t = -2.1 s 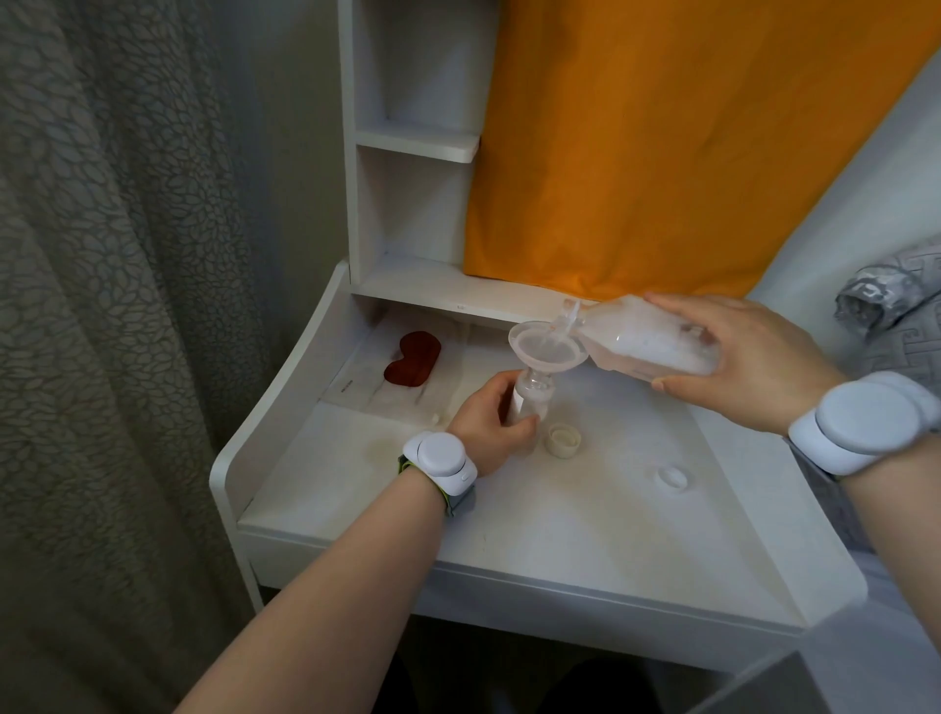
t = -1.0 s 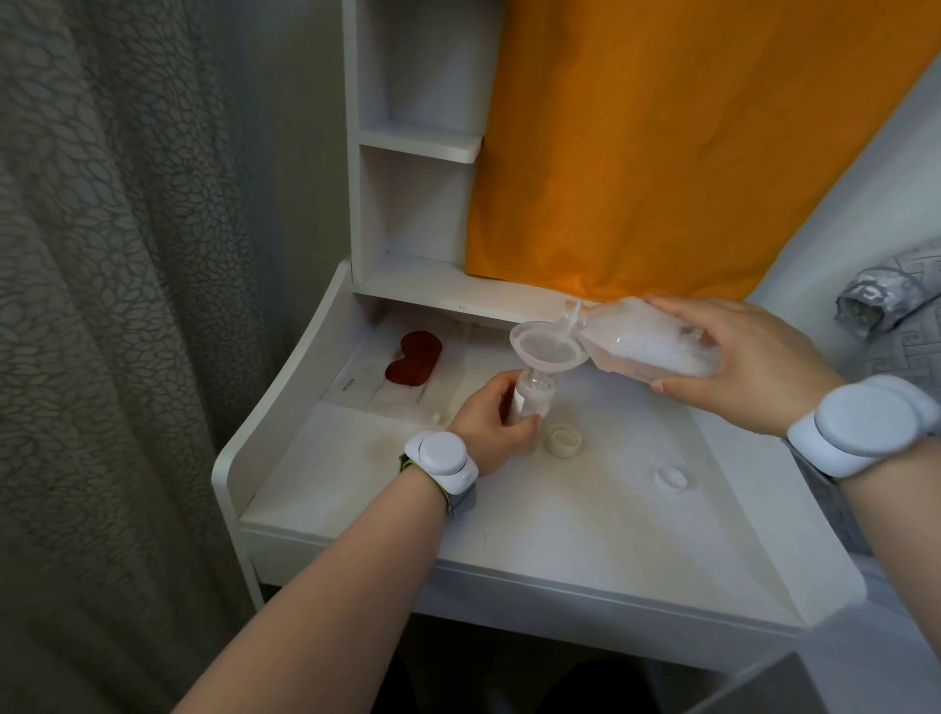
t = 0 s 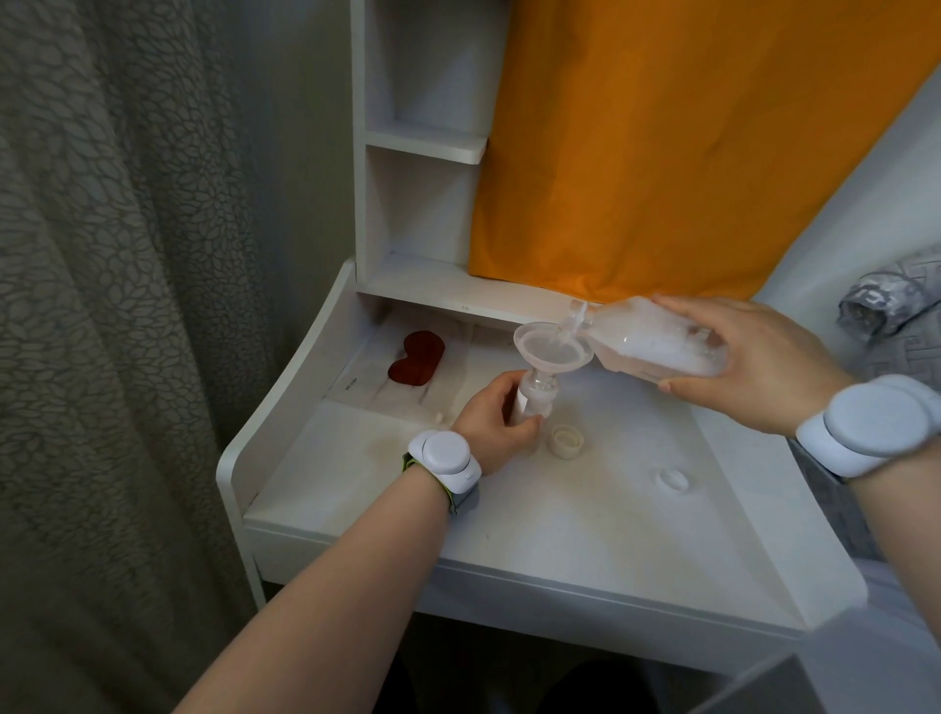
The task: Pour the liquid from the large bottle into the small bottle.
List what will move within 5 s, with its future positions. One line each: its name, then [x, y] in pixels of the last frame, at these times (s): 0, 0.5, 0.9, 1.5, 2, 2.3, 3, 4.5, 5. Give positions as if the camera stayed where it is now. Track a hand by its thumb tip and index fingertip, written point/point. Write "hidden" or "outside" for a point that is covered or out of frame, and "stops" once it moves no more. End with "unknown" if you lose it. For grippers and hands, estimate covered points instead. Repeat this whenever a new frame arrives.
large clear plastic bottle: [650, 339] [650, 341] [649, 340] [649, 340] [651, 338] [654, 335] [676, 337] [649, 336] [647, 340]
left hand: [537, 416]/[539, 379] [536, 416]/[538, 379] [535, 417]/[537, 379] [533, 420]/[537, 383] [552, 417]/[524, 358] [553, 406]/[506, 338] [574, 354]/[524, 291] [538, 425]/[532, 387] [542, 424]/[534, 389]
right hand: [662, 382]/[652, 296] [660, 384]/[653, 299] [659, 383]/[652, 298] [659, 382]/[652, 296] [657, 381]/[654, 292] [649, 380]/[661, 293] [664, 377]/[680, 295] [652, 379]/[655, 292] [658, 381]/[651, 296]

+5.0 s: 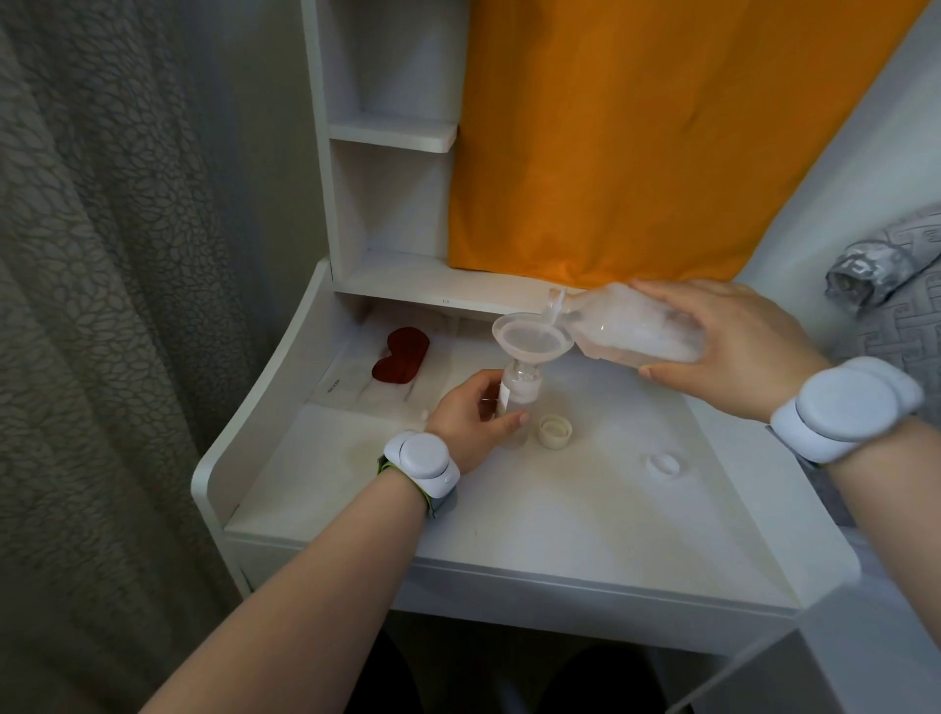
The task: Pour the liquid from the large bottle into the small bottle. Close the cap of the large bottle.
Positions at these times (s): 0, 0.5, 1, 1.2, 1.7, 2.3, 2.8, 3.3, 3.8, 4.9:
large clear plastic bottle: [628, 324] [626, 323] [629, 320] [629, 318] [629, 316] [629, 318] [630, 317] [634, 339] [647, 423] [630, 433]
left hand: [528, 416]/[519, 380] [523, 416]/[516, 381] [525, 415]/[516, 380] [525, 415]/[517, 379] [526, 415]/[517, 380] [522, 415]/[515, 381] [527, 417]/[518, 375] [500, 406]/[487, 372] [617, 490]/[601, 399] [634, 498]/[618, 425]
right hand: [641, 365]/[630, 279] [638, 367]/[626, 278] [641, 362]/[628, 275] [643, 362]/[629, 275] [642, 361]/[630, 272] [640, 359]/[629, 272] [641, 360]/[631, 271] [619, 380]/[643, 297] [620, 469]/[651, 413] [649, 467]/[660, 445]

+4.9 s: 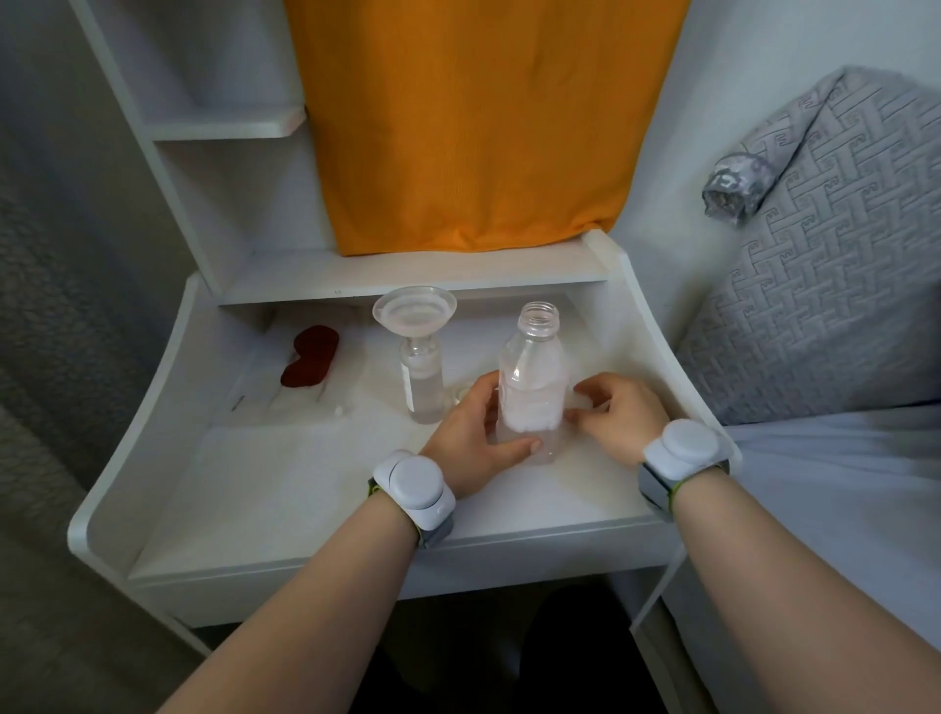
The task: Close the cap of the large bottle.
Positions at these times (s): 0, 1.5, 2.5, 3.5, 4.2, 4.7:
large clear plastic bottle: [532, 384] [528, 397] [526, 398] [557, 373] [615, 293] [611, 295]
translucent white large bottle cap: [579, 402] [541, 315] [539, 311] [571, 301] [614, 248] [611, 246]
left hand: [543, 445]/[522, 379] [545, 354]/[537, 331] [552, 357]/[536, 337] [573, 389]/[522, 324] [587, 341]/[571, 307] [581, 343]/[567, 302]
right hand: [564, 411]/[573, 388] [544, 327]/[501, 307] [515, 316]/[524, 308] [544, 313]/[556, 288] [597, 349]/[602, 299] [596, 346]/[602, 298]

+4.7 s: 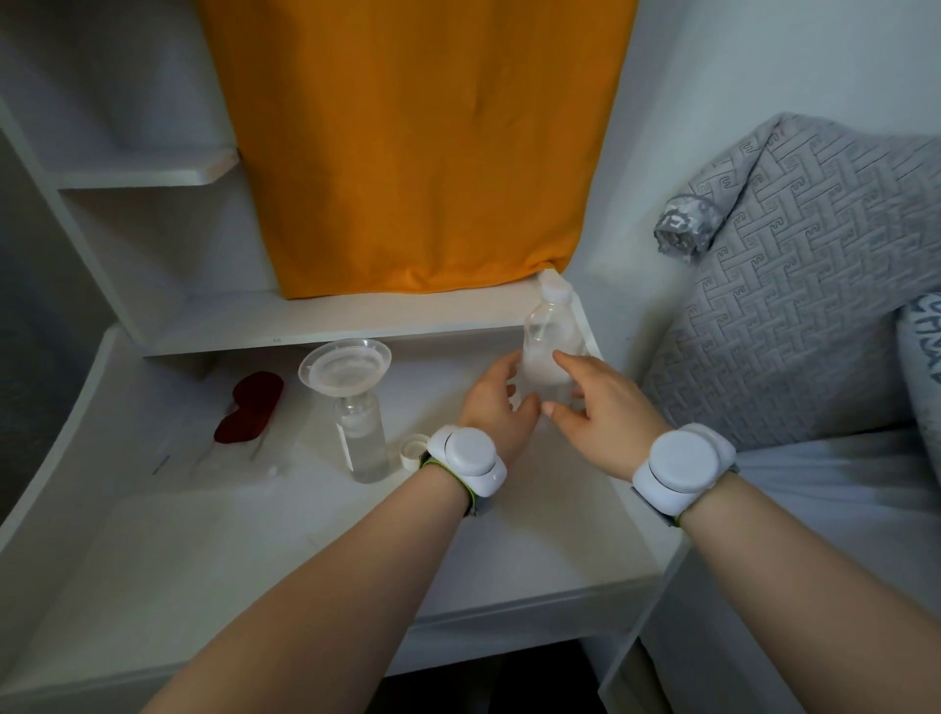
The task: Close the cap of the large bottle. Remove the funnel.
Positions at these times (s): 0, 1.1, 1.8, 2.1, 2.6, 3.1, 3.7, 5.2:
large clear plastic bottle: [550, 350] [389, 362] stops
clear plastic funnel: [346, 368] [348, 366] [345, 344] [345, 335] [350, 330] [364, 333] [358, 332] [377, 329]
left hand: [532, 390]/[518, 347] [389, 441]/[363, 397] [379, 441]/[361, 414] stops
right hand: [544, 397]/[551, 344] [311, 399]/[351, 287] [309, 363]/[341, 266] [308, 354]/[340, 258] [317, 348]/[345, 258] [338, 342]/[363, 269] [325, 354]/[357, 283] [352, 335]/[382, 286]

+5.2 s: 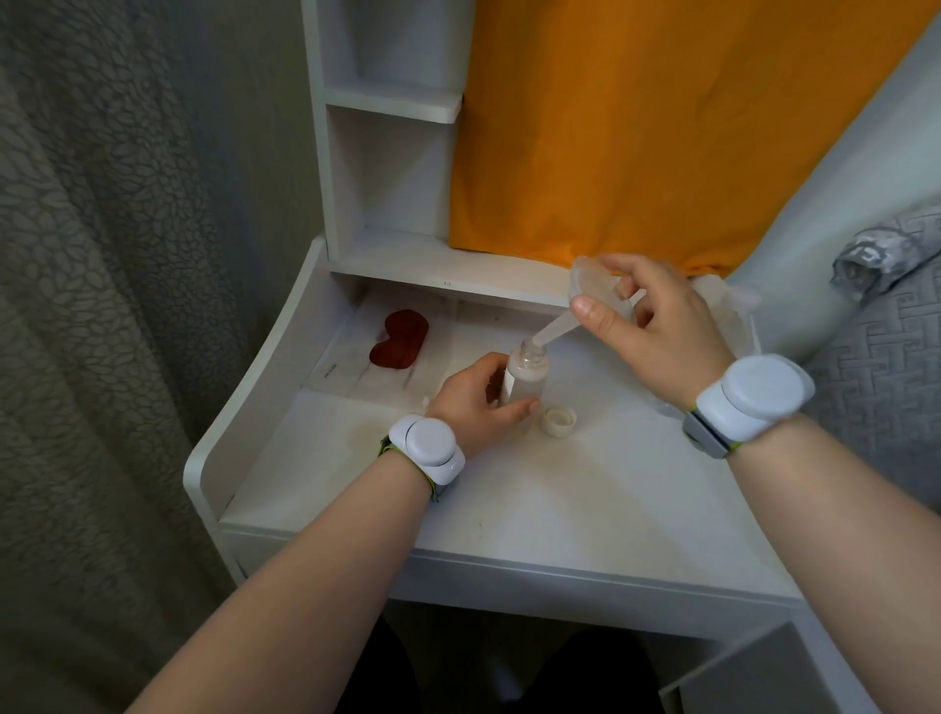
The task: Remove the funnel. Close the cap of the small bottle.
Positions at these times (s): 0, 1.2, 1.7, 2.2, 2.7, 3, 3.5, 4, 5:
clear plastic funnel: [593, 294] [636, 321] [631, 391] [606, 389] stops
white small bottle cap: [557, 421] [557, 421] [557, 421] [557, 421] [558, 417] [576, 372] [558, 345] [532, 350] [530, 351]
right hand: [578, 294]/[600, 254] [614, 328]/[670, 275] [605, 405]/[647, 367] [590, 390]/[610, 345] [545, 427]/[560, 407] [566, 381]/[569, 344] [546, 362]/[540, 311] [539, 358]/[510, 327] [505, 342]/[516, 323]

